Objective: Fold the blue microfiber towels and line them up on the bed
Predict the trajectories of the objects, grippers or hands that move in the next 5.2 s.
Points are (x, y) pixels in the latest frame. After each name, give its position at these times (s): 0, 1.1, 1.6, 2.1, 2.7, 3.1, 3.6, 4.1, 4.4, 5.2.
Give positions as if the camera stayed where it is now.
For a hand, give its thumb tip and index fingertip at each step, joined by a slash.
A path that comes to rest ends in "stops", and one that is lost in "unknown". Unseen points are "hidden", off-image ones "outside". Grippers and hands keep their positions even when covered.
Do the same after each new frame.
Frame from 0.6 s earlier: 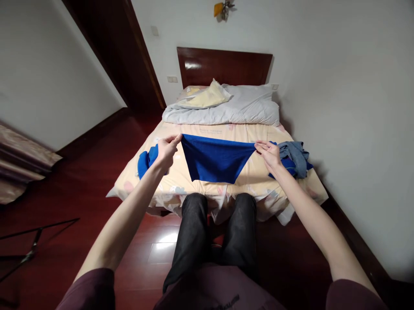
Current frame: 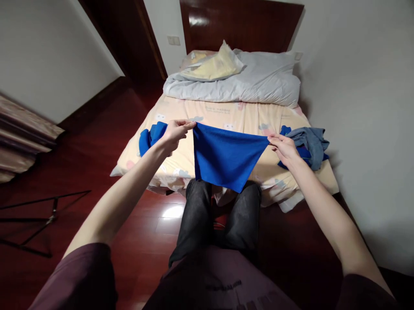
blue microfiber towel: (226, 156) (215, 156) (214, 157) (215, 157) (215, 158) (215, 159) (215, 159) (215, 156) (215, 155) (214, 149)
right hand: (265, 138)/(269, 136) (232, 176)/(237, 171) (233, 177)/(239, 173) (234, 166)/(240, 164) (232, 143)/(238, 142) (232, 139)/(237, 138) (231, 139)/(235, 137) unknown

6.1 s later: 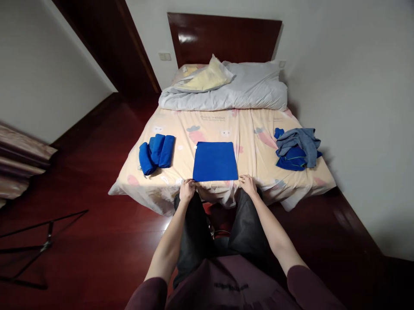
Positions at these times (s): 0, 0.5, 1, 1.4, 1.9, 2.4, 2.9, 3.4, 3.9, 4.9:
right hand: (241, 181)/(238, 177) (236, 180)/(236, 172) (237, 180)/(235, 174) (236, 182)/(234, 177) (237, 178)/(234, 176) (237, 176)/(235, 174) (237, 175)/(237, 174) (233, 177)/(234, 176) (235, 176)/(236, 175) (236, 175)/(236, 177)

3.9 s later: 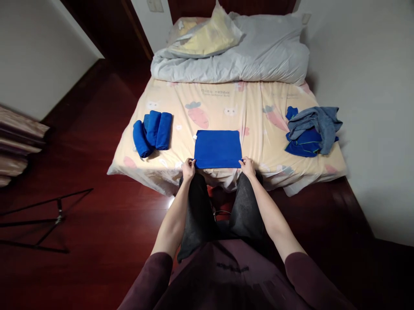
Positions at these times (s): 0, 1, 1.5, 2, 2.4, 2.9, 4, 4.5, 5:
left hand: (194, 160)/(194, 161) (193, 160)/(193, 162) (194, 160)/(194, 161) (200, 166)/(203, 163) (197, 170)/(201, 158) (195, 167)/(200, 158) (195, 161)/(196, 160) stops

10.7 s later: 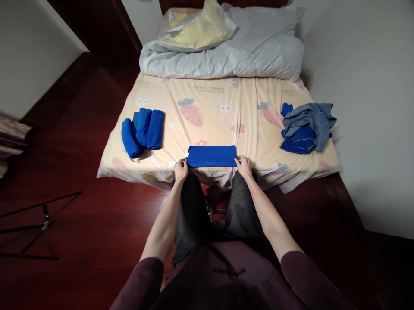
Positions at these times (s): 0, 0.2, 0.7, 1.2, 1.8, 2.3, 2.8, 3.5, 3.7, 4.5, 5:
left hand: (186, 160)/(187, 160) (186, 160)/(187, 161) (189, 164)/(195, 159) (192, 168)/(194, 156) (188, 165)/(192, 157) (187, 161)/(187, 157) (185, 160)/(186, 156) (186, 161)/(186, 157) (197, 171)/(197, 169) (201, 153)/(199, 158) (196, 143)/(195, 146)
right hand: (235, 159)/(236, 157) (235, 160)/(236, 157) (235, 161)/(230, 160) (234, 166)/(230, 157) (237, 163)/(232, 156) (235, 159)/(235, 154) (235, 159)/(235, 155) (235, 159)/(234, 153) (234, 161)/(230, 156) (234, 164)/(229, 158) (232, 173)/(233, 157)

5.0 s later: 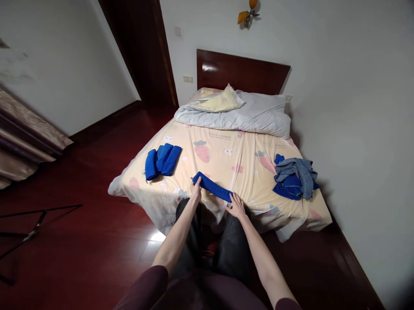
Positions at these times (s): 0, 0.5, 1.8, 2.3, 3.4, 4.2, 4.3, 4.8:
blue microfiber towel: (213, 188) (224, 182) (181, 161) (181, 161) (170, 163) (167, 163) stops
left hand: (201, 176)/(200, 178) (225, 179)/(222, 173) (181, 173)/(179, 168) (180, 173)/(179, 169) (172, 176)/(168, 170) (189, 207)/(193, 201) (192, 212)/(194, 205) (194, 212)/(195, 204)
right hand: (227, 207)/(230, 193) (218, 180)/(221, 170) (163, 154)/(172, 152) (163, 155)/(172, 154) (151, 158)/(162, 154) (213, 204)/(216, 201) (231, 201)/(232, 200) (293, 183)/(289, 179)

